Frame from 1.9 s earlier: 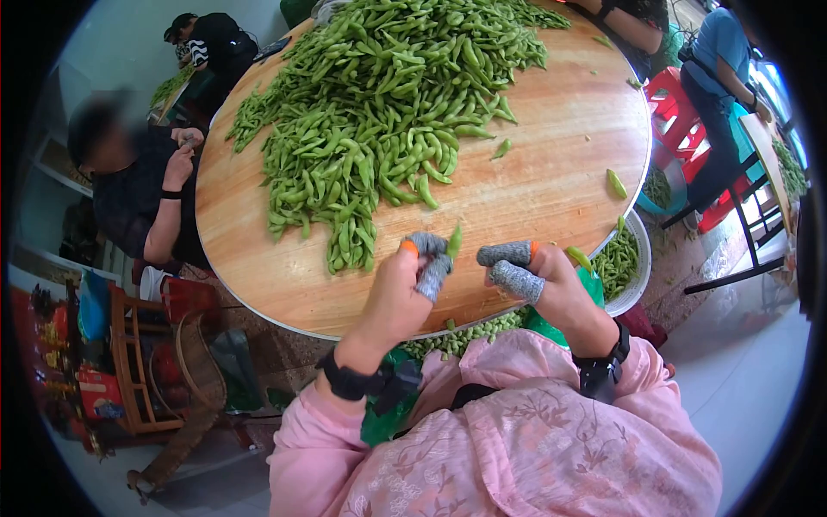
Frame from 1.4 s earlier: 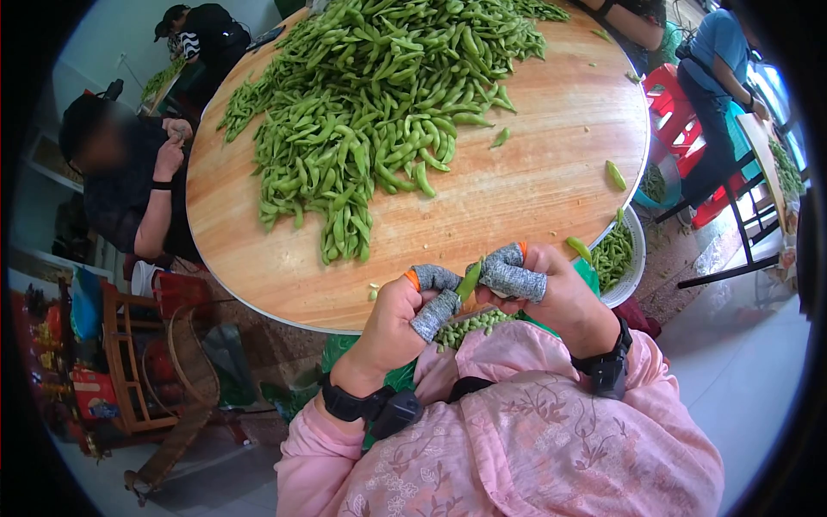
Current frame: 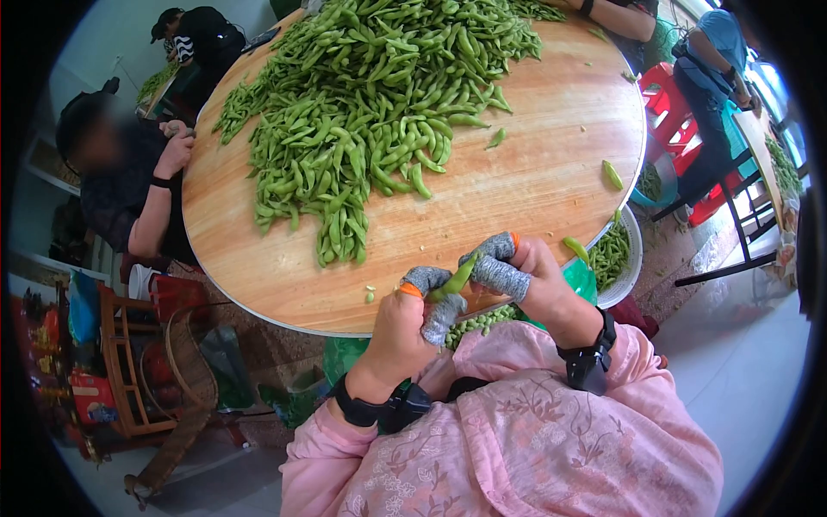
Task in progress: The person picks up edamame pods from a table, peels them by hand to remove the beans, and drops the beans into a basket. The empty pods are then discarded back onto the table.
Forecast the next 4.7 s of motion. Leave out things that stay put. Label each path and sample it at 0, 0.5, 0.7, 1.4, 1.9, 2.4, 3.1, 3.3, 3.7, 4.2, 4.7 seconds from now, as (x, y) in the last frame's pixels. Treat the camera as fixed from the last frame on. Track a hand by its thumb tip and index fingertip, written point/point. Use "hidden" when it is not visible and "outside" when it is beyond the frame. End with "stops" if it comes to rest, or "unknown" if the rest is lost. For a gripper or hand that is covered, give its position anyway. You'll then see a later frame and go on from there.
green edamame pod: (454, 280) (446, 283) (441, 286) (438, 284) (448, 277) (441, 276) (449, 292) (445, 307) (602, 204) hidden hidden
yellow-green edamame pod: (576, 249) (576, 249) (576, 249) (576, 249) (576, 249) (576, 249) (576, 249) (576, 249) (596, 219) hidden hidden
green edamame pod: (419, 181) (419, 181) (419, 181) (419, 181) (419, 181) (419, 181) (419, 181) (419, 181) (419, 181) (424, 172) (449, 260)
left hand: (454, 299)/(449, 291) (427, 282)/(436, 287) (417, 269)/(430, 277) (445, 295)/(448, 286) (435, 291)/(443, 285) (442, 300)/(443, 286) (437, 297)/(438, 280) (423, 303)/(436, 287) (444, 318)/(444, 294) (411, 193)/(418, 180) (448, 275)/(440, 248)
right hand: (476, 274)/(469, 278) (457, 302)/(457, 293) (458, 302)/(455, 290) (464, 301)/(459, 299) (460, 291)/(467, 293) (459, 292)/(457, 293) (458, 312)/(455, 301) (466, 320)/(460, 307) (616, 209)/(609, 213) (638, 221)/(636, 215) (470, 279)/(460, 266)

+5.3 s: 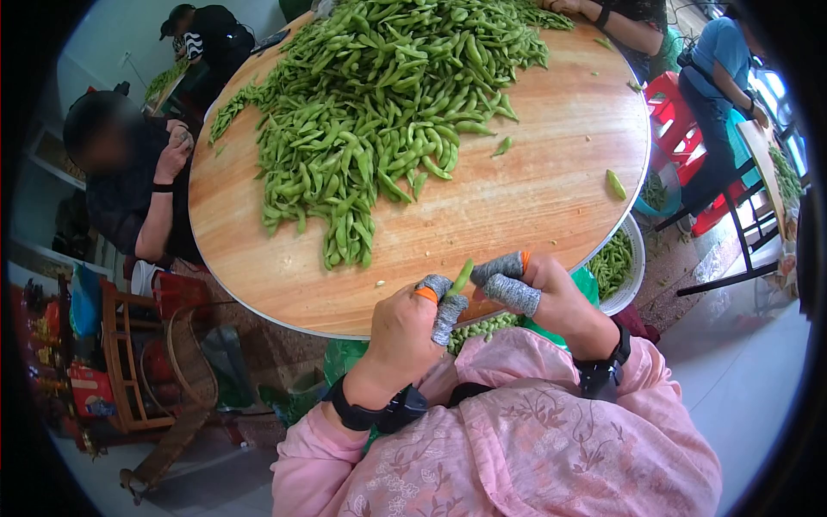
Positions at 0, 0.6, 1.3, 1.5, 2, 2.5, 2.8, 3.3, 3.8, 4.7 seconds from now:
green edamame pod: (461, 278) (468, 285) (456, 297) (537, 272) hidden hidden hidden hidden hidden hidden
long green edamame pod: (393, 189) (393, 189) (393, 189) (393, 189) (397, 189) (449, 264) (454, 271) (458, 272) (463, 272) (455, 284)
left hand: (454, 305)/(449, 293) (464, 310)/(455, 300) (452, 312)/(458, 304) (453, 330)/(454, 310) (410, 202)/(399, 194) (437, 291)/(439, 260) (441, 304)/(443, 273) (446, 304)/(445, 275) (454, 295)/(447, 285) (450, 310)/(454, 299)
right hand: (489, 285)/(483, 290) (483, 283)/(474, 292) (467, 307)/(465, 311) (546, 279)/(542, 272) (597, 244)/(596, 233) (479, 264)/(467, 276) (477, 270)/(468, 287) (477, 274)/(473, 291) (474, 280)/(472, 290) (467, 296)/(467, 299)

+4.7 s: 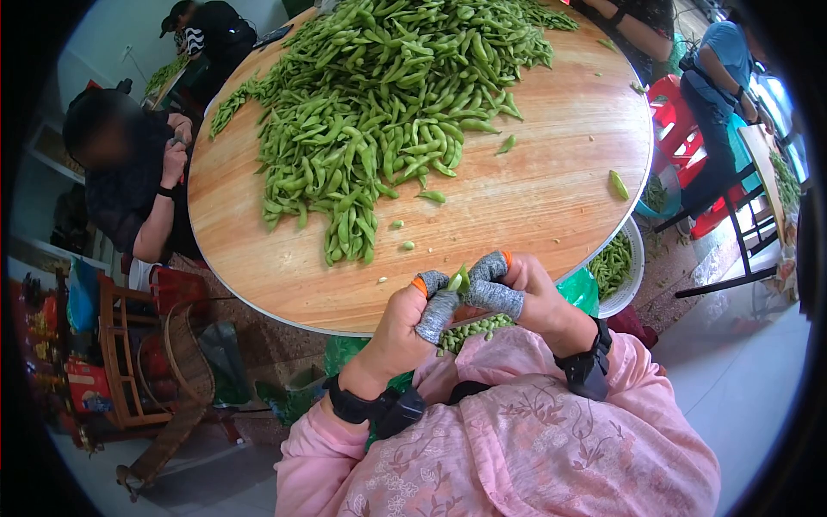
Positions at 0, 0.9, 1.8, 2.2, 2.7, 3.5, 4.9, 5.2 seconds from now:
short green edamame pod: (432, 196) (432, 196) (432, 196) (431, 203) (476, 273) (467, 281) (641, 222) (561, 254)
small green edamame pod: hidden hidden hidden hidden (382, 252) (382, 252) (382, 252) (404, 255)
left hand: (454, 307)/(458, 296) (444, 294)/(456, 274) (432, 234)/(415, 216) (439, 210)/(432, 200) (462, 288)/(457, 269) (457, 298)/(460, 288) (388, 260)/(375, 253) (396, 269)/(394, 262)
right hand: (472, 293)/(472, 296) (494, 290)/(491, 286) (668, 217)/(670, 212) (538, 252)/(533, 237) (486, 284)/(478, 295) (477, 289)/(470, 293) (650, 241)/(652, 229) (568, 256)/(564, 250)

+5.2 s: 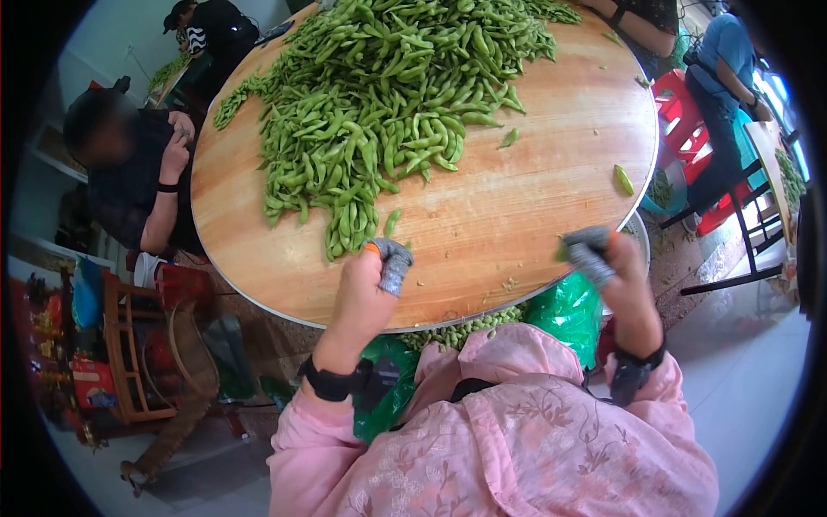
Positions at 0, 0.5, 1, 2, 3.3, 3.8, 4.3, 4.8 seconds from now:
short green edamame pod: (563, 251) (654, 204) hidden hidden hidden hidden hidden hidden
small green edamame pod: (404, 251) (414, 268) (466, 286) (454, 298) (452, 285) (459, 279) (481, 292) (486, 308)
left hand: (396, 265)/(395, 258) (408, 280)/(411, 278) (461, 299)/(459, 301) (455, 301)/(455, 296) (447, 290)/(454, 287) (451, 287)/(459, 271) (476, 297)/(475, 276) (476, 311)/(475, 288)
right hand: (571, 253)/(567, 246) (667, 212)/(669, 202) (493, 286)/(477, 288) (470, 305)/(463, 306) (470, 298)/(460, 288) (472, 280)/(467, 279) (582, 250)/(578, 233) (499, 304)/(492, 307)

